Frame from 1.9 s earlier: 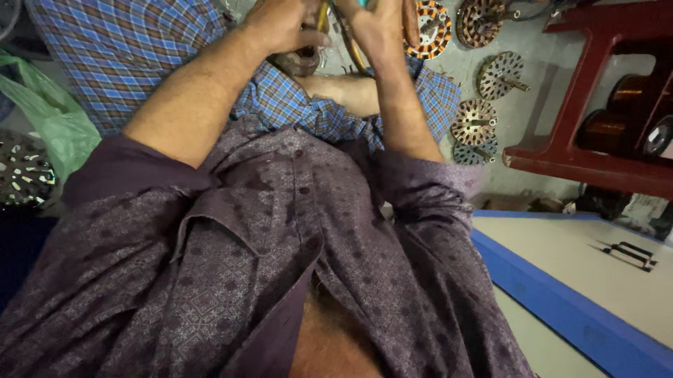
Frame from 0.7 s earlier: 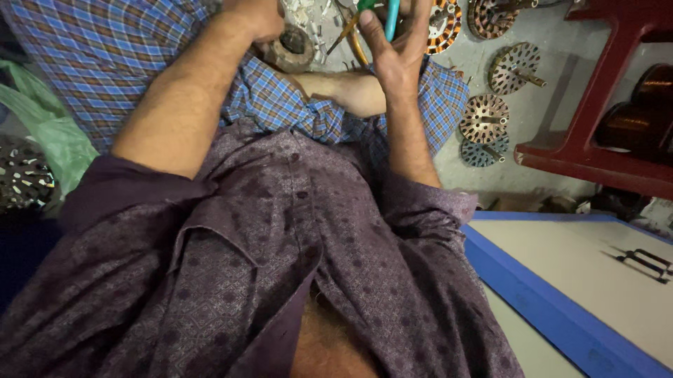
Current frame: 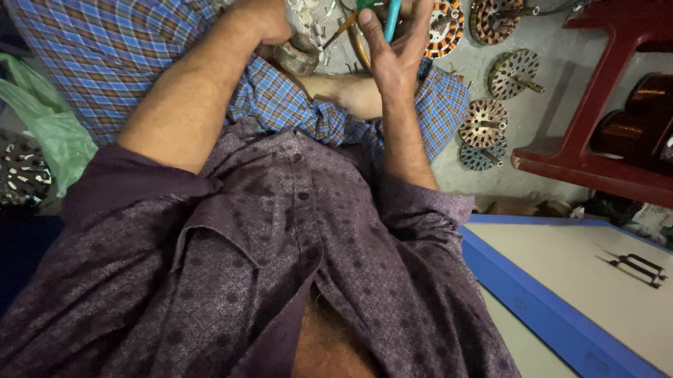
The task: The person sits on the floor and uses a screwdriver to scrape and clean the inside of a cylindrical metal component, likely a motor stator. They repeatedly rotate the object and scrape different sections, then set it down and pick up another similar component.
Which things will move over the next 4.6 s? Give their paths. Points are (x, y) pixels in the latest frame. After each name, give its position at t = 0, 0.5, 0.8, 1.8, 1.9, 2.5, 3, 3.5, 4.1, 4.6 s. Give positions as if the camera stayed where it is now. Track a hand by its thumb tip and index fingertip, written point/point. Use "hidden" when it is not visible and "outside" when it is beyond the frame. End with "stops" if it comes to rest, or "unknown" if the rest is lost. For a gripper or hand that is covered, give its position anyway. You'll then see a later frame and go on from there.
cylindrical metal motor stator: (297, 53) (293, 49) (293, 51) (296, 50) (299, 49) (408, 74) (418, 90) (403, 89) (398, 89) (377, 55)
green-handled screwdriver with yellow shaft: (350, 19) (341, 11) (330, 11) (337, 7) (359, 7) (483, 107) (439, 87) (423, 101) (423, 104) (433, 84)
teal-handled scissors: (392, 15) (383, 14) (374, 12) (389, 9) (410, 9) (525, 102) (478, 77) (467, 83) (469, 81) (483, 65)
left hand: (283, 30)/(276, 21) (281, 23)/(277, 15) (280, 26)/(280, 15) (291, 28)/(291, 13) (298, 31)/(299, 15) (409, 37)/(416, 19) (422, 42)/(406, 45) (410, 35)/(402, 47) (403, 34)/(395, 51) (374, 46)/(391, 57)
right hand: (365, 13)/outside (358, 10)/outside (351, 4)/outside outside (387, 4)/outside (509, 108)/(528, 66) (451, 94)/(465, 57) (438, 101)/(453, 62) (433, 106)/(451, 66) (455, 78)/(456, 58)

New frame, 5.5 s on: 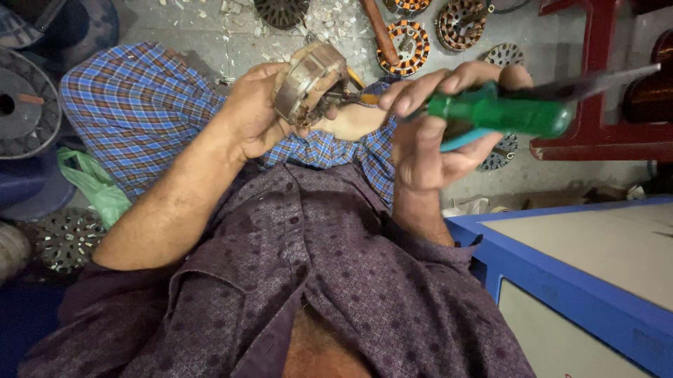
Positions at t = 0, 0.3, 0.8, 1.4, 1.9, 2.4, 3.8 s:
cylindrical metal motor stator: (310, 85) (313, 87) (314, 93) (308, 95) (298, 94) (299, 93) (293, 95)
green-handled screwdriver with yellow shaft: (447, 108) (437, 130) (433, 136) (473, 106) (426, 81) (355, 56) (294, 55)
teal-handled scissors: (531, 97) (516, 117) (516, 109) (551, 83) (486, 77) (389, 47) hidden
left hand: (306, 74)/(328, 77) (305, 70)/(329, 77) (306, 81)/(328, 85) (295, 56)/(319, 77) (297, 59)/(306, 75) (304, 71)/(297, 75) (298, 70)/(291, 63)
right hand: (432, 113)/(522, 66) (402, 126)/(503, 84) (400, 136)/(497, 86) (457, 112)/(539, 63) (414, 80)/(475, 41) (345, 48)/(381, 19) (353, 29)/(364, 24)

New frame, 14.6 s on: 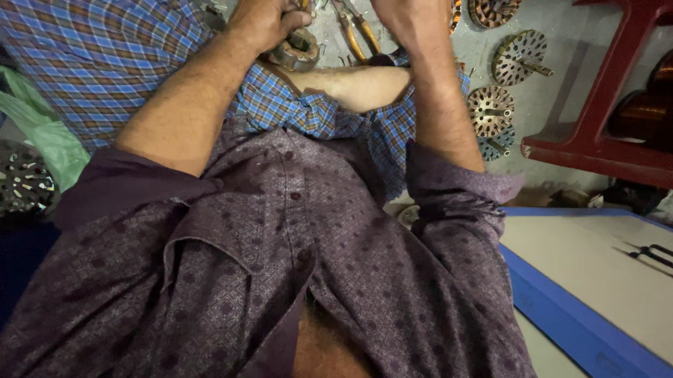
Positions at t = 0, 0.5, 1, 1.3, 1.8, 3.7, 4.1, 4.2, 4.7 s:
teal-handled scissors: hidden hidden hidden (336, 19) (347, 16) hidden hidden (340, 23) (325, 35)

